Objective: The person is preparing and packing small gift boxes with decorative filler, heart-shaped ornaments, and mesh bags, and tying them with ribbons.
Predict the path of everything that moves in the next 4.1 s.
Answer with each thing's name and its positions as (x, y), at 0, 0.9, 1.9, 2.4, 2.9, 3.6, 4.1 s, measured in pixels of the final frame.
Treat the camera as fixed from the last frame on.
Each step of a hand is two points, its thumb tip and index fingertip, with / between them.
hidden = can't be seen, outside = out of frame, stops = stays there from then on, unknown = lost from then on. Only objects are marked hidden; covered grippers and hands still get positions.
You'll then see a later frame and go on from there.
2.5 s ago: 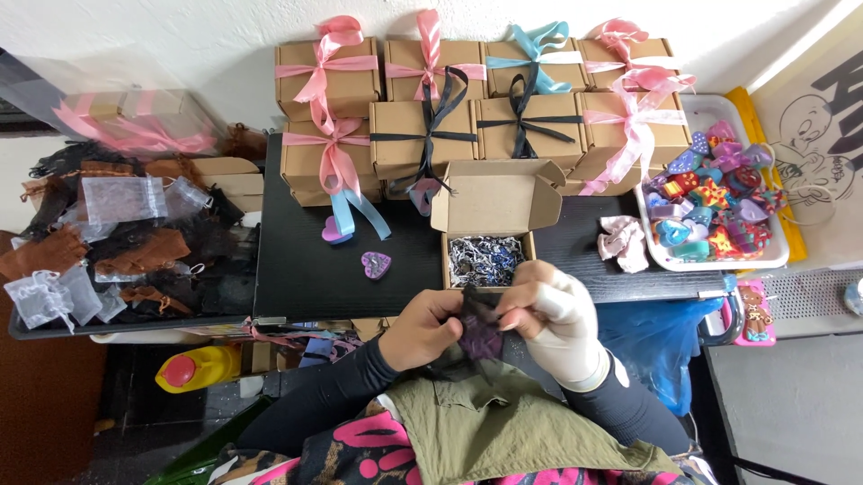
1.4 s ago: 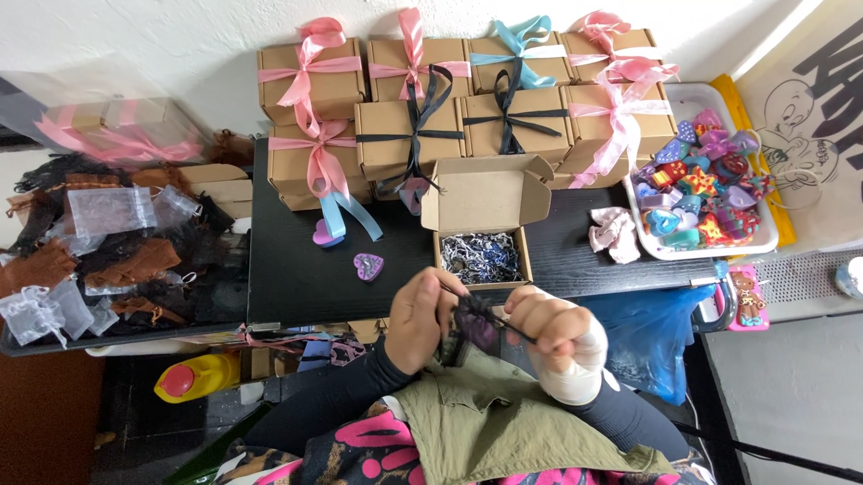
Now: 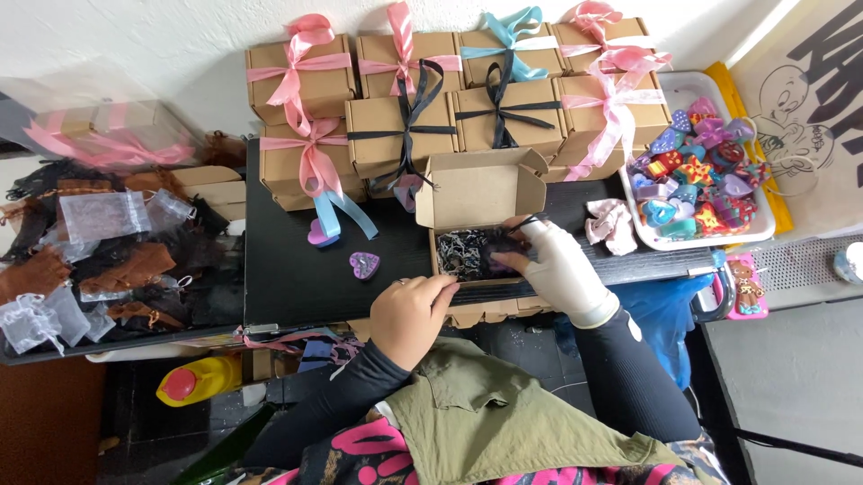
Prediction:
black mesh drawstring pouch: hidden hidden hidden hidden (447, 316) (481, 354) (472, 352)
left hand: (454, 285)/(449, 282) (453, 287)/(447, 285) (498, 267)/(499, 239) (470, 277)/(465, 249) (399, 291)/(435, 287) (473, 337)/(465, 313) (449, 327)/(437, 318)
right hand: (499, 258)/(508, 225) (493, 260)/(525, 216) (507, 285)/(506, 271) (502, 290)/(504, 269) (459, 345)/(461, 319) (478, 329)/(480, 317) (474, 323)/(482, 324)

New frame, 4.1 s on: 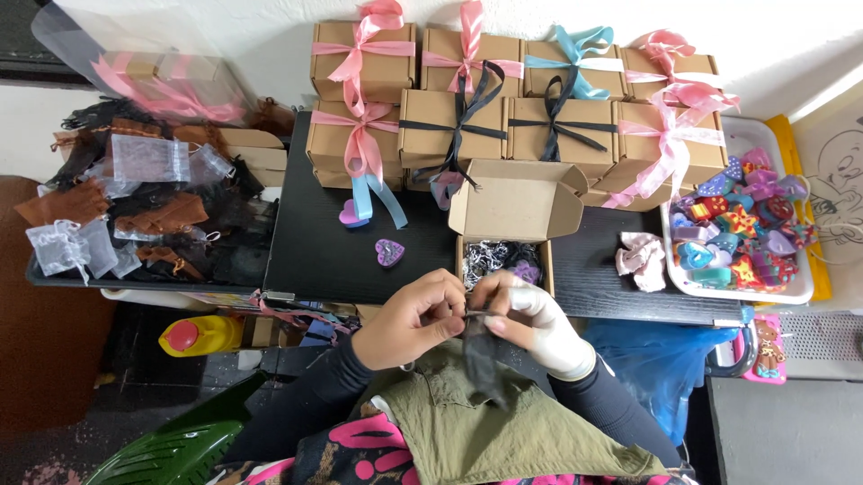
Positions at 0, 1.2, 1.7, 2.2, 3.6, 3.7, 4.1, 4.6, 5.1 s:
black mesh drawstring pouch: (483, 356) (367, 307) (392, 300) (432, 290) (454, 316) (450, 322) (448, 327) stops
purple glitter heart ornament: (390, 251) hidden (445, 282) (486, 297) (454, 319) (447, 323) (446, 326) stops
left hand: (464, 327)/(453, 316) (376, 325)/(373, 293) (404, 297)/(396, 281) (434, 303)/(437, 271) (452, 302)/(451, 308) (445, 289)/(431, 308) (450, 285)/(462, 300) (432, 269)/(443, 290) (409, 259)/(427, 281)
right hand: (490, 327)/(497, 331) (389, 269)/(366, 248) (442, 299)/(436, 274) (488, 322)/(480, 274) (476, 321)/(488, 311) (478, 322)/(487, 315) (475, 346)/(484, 323) (478, 357)/(491, 349) (519, 379)/(537, 375)

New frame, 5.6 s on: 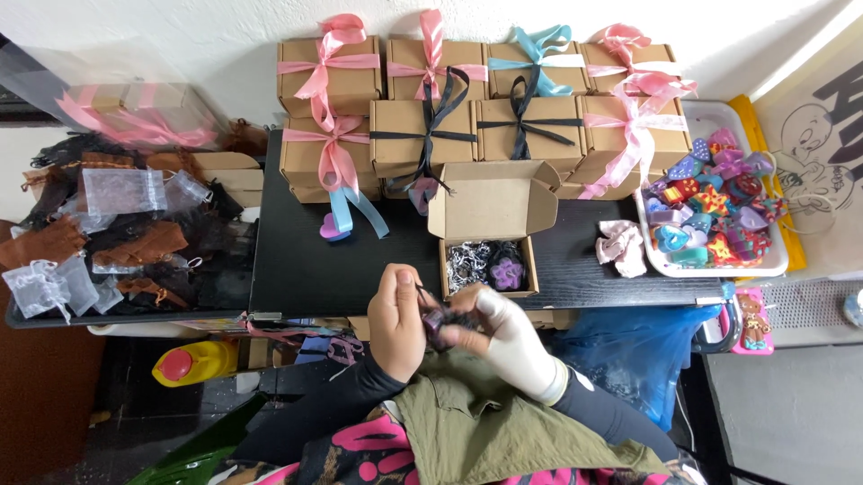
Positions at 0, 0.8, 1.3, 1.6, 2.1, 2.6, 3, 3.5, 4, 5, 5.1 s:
black mesh drawstring pouch: (442, 326) (475, 277) (464, 280) stops
purple glitter heart ornament: (437, 327) (474, 281) (465, 285) stops
pink-purple and blue heart ornament: (333, 228) (333, 228) (333, 228) (333, 228) (333, 228) (323, 254) (471, 336) (481, 344) (463, 374) (487, 342) (485, 343)
white mesh drawstring pouch: hidden hidden hidden hidden hidden hidden hidden (424, 314) (441, 338) (432, 375) (430, 376)
left hand: (402, 273)/(417, 286) (463, 307)/(460, 300) (460, 307)/(450, 307) (459, 308)/(451, 305) (359, 239)/(308, 222) (350, 263)/(320, 250) (484, 373)/(486, 310) (376, 273)/(426, 231) (409, 265)/(470, 265) (461, 357)/(465, 328) (457, 353)/(456, 339)
right hand: (450, 349)/(453, 307) (475, 263)/(472, 252) (474, 273)/(474, 253) (474, 282)/(473, 271) (473, 289)/(488, 260) (532, 290)/(532, 297) (493, 344)/(462, 294) (479, 376)/(464, 326) (471, 379)/(439, 365) (508, 355)/(474, 324) (503, 357)/(469, 325)

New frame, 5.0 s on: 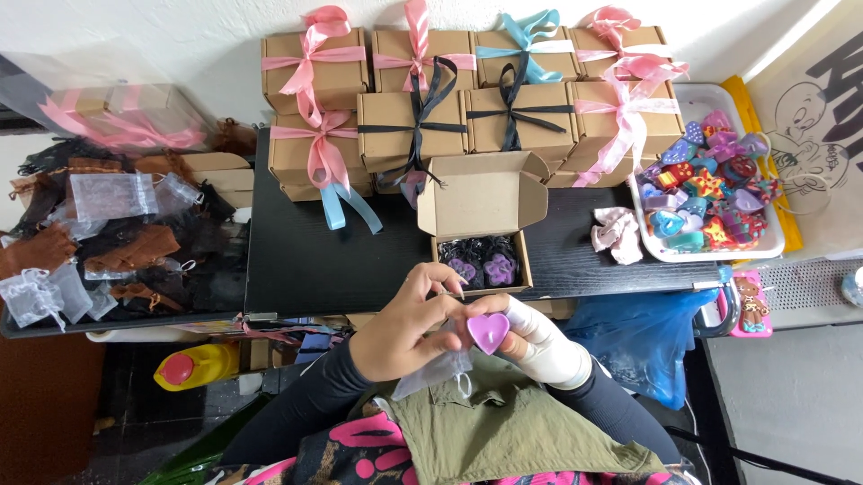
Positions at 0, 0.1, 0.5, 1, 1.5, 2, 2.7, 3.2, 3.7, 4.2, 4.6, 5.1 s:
pink-purple and blue heart ornament: (488, 331) (487, 333) (488, 331) (486, 322) (496, 335) (471, 320) (454, 309) (454, 313) (460, 339) (450, 318) (422, 311) (464, 309)
white mesh drawstring pouch: (434, 366) (433, 367) (432, 371) (430, 363) (451, 335) (457, 317) (453, 312) (454, 309) (465, 336) (456, 307) (427, 310) (464, 304)
left hand: (463, 347)/(466, 318) (459, 344)/(457, 329) (455, 369)/(465, 327) (450, 350)/(430, 341) (462, 370)/(475, 298) (484, 343)/(461, 296) (480, 334)/(460, 296) (485, 340)/(461, 290) (468, 310)/(478, 318) (449, 278)/(466, 275) (399, 259)/(412, 263) (447, 276)/(453, 271)
right hand: (509, 343)/(474, 314) (505, 345)/(470, 316) (511, 342)/(470, 316) (503, 336)/(469, 305) (500, 361)/(483, 317) (466, 351)/(476, 300) (468, 323)/(472, 301) (468, 321)/(469, 314) (488, 321)/(492, 317) (463, 330)/(489, 266) (488, 343)/(509, 324) (449, 330)/(453, 305)

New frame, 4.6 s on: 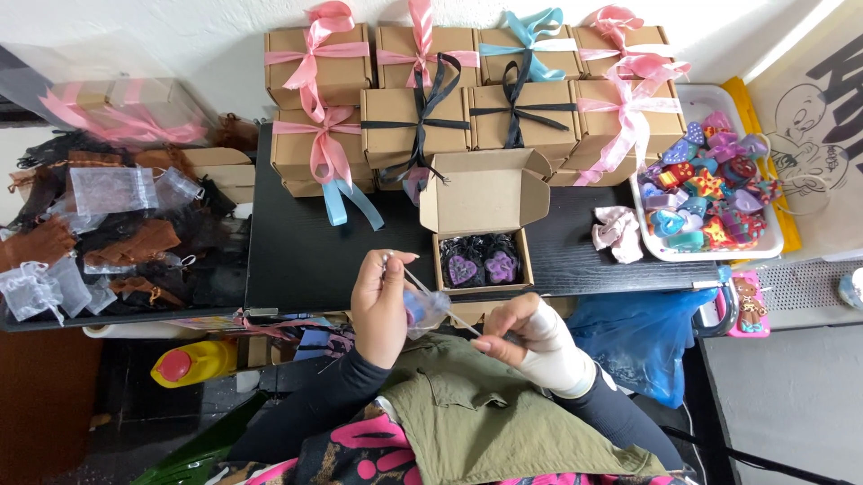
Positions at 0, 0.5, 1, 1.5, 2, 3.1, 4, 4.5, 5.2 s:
pink-purple and blue heart ornament: (418, 311) (460, 309) (481, 251) (475, 258) hidden (475, 260) stops
white mesh drawstring pouch: (423, 310) (460, 304) (485, 248) (480, 254) (485, 259) (477, 261) (489, 252) stops
left hand: (396, 259)/(409, 263) (443, 276)/(450, 272) (465, 298)/(460, 294) (462, 292)/(461, 286) (475, 270)/(478, 262) (471, 270)/(469, 240) (485, 262)/(474, 257) (468, 261)/(471, 253) (473, 267)/(472, 251)
right hand: (484, 343)/(505, 324) (446, 330)/(449, 305) (497, 240)/(502, 234) (490, 243)/(504, 227) (498, 258)/(492, 238) (491, 275)/(480, 248) (514, 273)/(525, 249) (516, 270)/(532, 252) (511, 258)/(512, 250)

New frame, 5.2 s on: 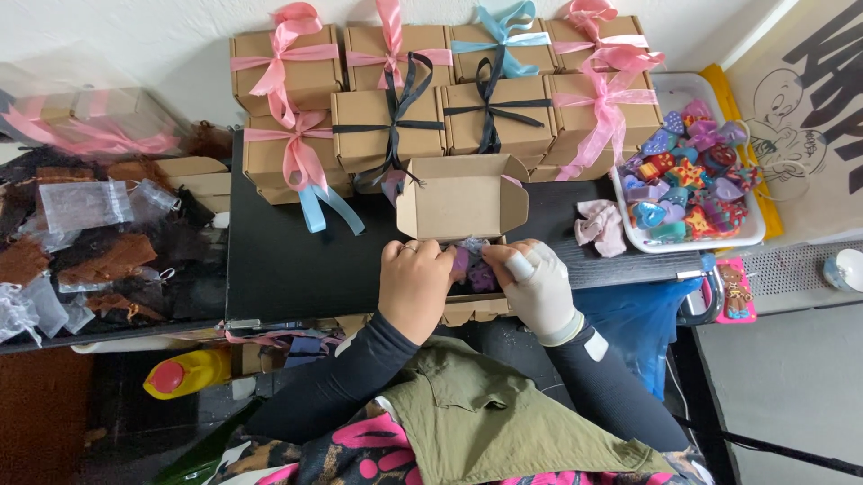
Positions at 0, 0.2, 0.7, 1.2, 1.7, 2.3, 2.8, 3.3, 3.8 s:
small cardboard box with hinged lid: (461, 251) (461, 251) (461, 251) (466, 259) (470, 281) (462, 298) (468, 301) (465, 286) (451, 281)
black mesh pouch with purple flower ornament: (481, 276) (481, 276) (481, 276) (486, 279) (488, 296) hidden hidden hidden hidden
white mesh drawstring pouch: (464, 256) (464, 254) (464, 257) (463, 262) (461, 277) hidden hidden hidden hidden
left hand: (453, 269)/(452, 252) (454, 270)/(452, 253) (453, 272)/(451, 253) (461, 307)/(384, 218) (459, 315)/(418, 240) (436, 309)/(420, 260) (453, 334)/(431, 289) (445, 322)/(389, 234) (425, 302)/(425, 295)
right hand: (490, 258)/(491, 250) (483, 256)/(490, 246) (474, 288)/(493, 262) (501, 275)/(526, 246) (514, 314)/(508, 235) (488, 351)/(513, 260) (503, 333)/(512, 275) (491, 303)/(533, 220) (480, 310)/(482, 300)

